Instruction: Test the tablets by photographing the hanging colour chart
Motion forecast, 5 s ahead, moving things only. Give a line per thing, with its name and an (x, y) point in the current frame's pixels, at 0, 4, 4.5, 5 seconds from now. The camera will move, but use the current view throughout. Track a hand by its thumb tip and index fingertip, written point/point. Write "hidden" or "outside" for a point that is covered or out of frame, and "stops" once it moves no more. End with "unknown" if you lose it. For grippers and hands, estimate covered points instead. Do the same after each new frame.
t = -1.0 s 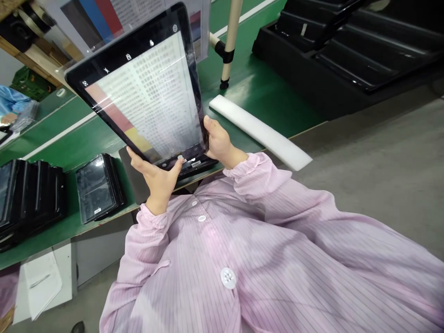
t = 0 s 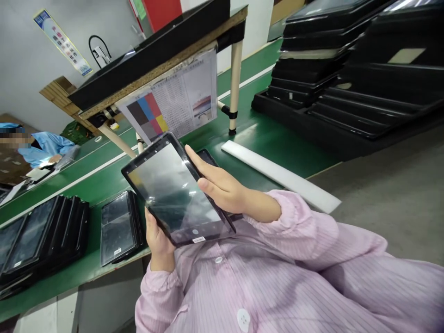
black tablet with white label: (175, 192) (185, 197) stops
black tablet with white label: (208, 161) (193, 160) (197, 160) (200, 160)
right hand: (196, 182)/(184, 145) (240, 151)/(222, 166) unknown

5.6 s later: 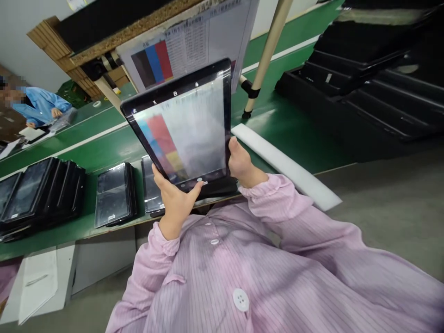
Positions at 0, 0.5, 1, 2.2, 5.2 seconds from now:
black tablet with white label: (184, 130) (181, 124) (183, 133) (206, 160) hidden
left hand: (200, 181)/(152, 165) (201, 180)/(153, 164) (173, 178)/(154, 159) (188, 180)/(184, 164) unknown

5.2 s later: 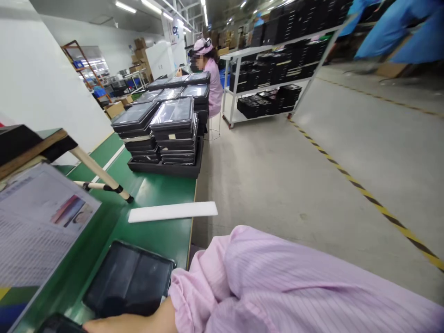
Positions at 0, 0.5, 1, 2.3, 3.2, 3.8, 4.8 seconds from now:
black tablet with white label: hidden hidden outside outside outside outside (141, 292)

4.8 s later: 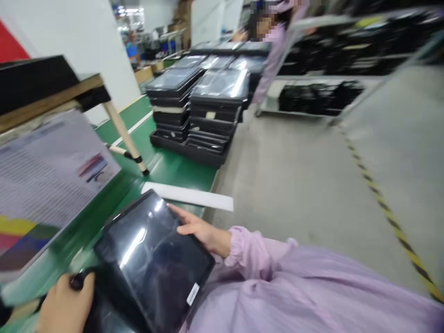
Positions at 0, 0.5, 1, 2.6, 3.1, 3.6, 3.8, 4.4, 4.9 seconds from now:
black tablet with white label: (154, 261) (87, 286) outside outside stops
black tablet with white label: (142, 239) (142, 239) (142, 239) (142, 239) (153, 238) (147, 242) (145, 244) (142, 249) (130, 262)
right hand: (178, 232)/(165, 206) (113, 308)/(105, 248) outside/(96, 275) (115, 257)/(109, 245) (137, 226)/(139, 203) unknown

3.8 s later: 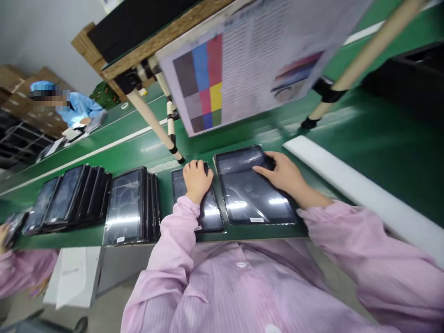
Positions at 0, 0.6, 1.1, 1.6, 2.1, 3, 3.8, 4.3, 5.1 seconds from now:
white foam strip: (364, 190) (364, 190) (364, 190) (364, 190) (364, 190) (349, 184) (343, 188) (334, 180) (334, 178)
left hand: (208, 170)/(202, 164) (208, 166)/(203, 162) (195, 227)/(200, 216) (179, 202)/(173, 191) (228, 217)/(225, 198) (208, 239)/(211, 227) (201, 230)/(199, 219) (197, 233)/(195, 218) (208, 238)/(209, 225)
right hand: (251, 166)/(261, 153) (255, 167)/(260, 152) (287, 196)/(276, 184) (272, 170)/(269, 161) (288, 176)/(281, 170) (329, 195)/(353, 177) (317, 189)/(344, 176) (308, 180)/(330, 167) (307, 174)/(330, 162)

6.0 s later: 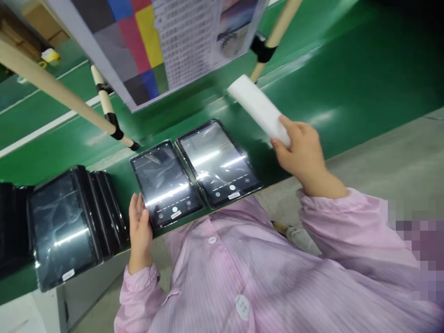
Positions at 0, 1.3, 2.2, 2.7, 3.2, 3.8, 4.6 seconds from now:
black tablet with white label: (165, 183) (165, 183) (165, 183) (161, 185) (159, 184) (162, 180) (177, 122)
white foam strip: (281, 130) (272, 148) (298, 134) (290, 146) stops
left hand: (143, 209)/(133, 194) (218, 207)/(222, 195) (192, 221)/(195, 210) (175, 221)/(150, 198) (142, 213)/(136, 201) (140, 223)/(134, 203) (214, 188)/(137, 184)
right hand: (267, 141)/(273, 121) (262, 153)/(250, 145) (278, 145)/(291, 124) (245, 178)/(246, 146) (251, 162)/(256, 139) (209, 196)/(196, 157) (277, 133)/(231, 137)

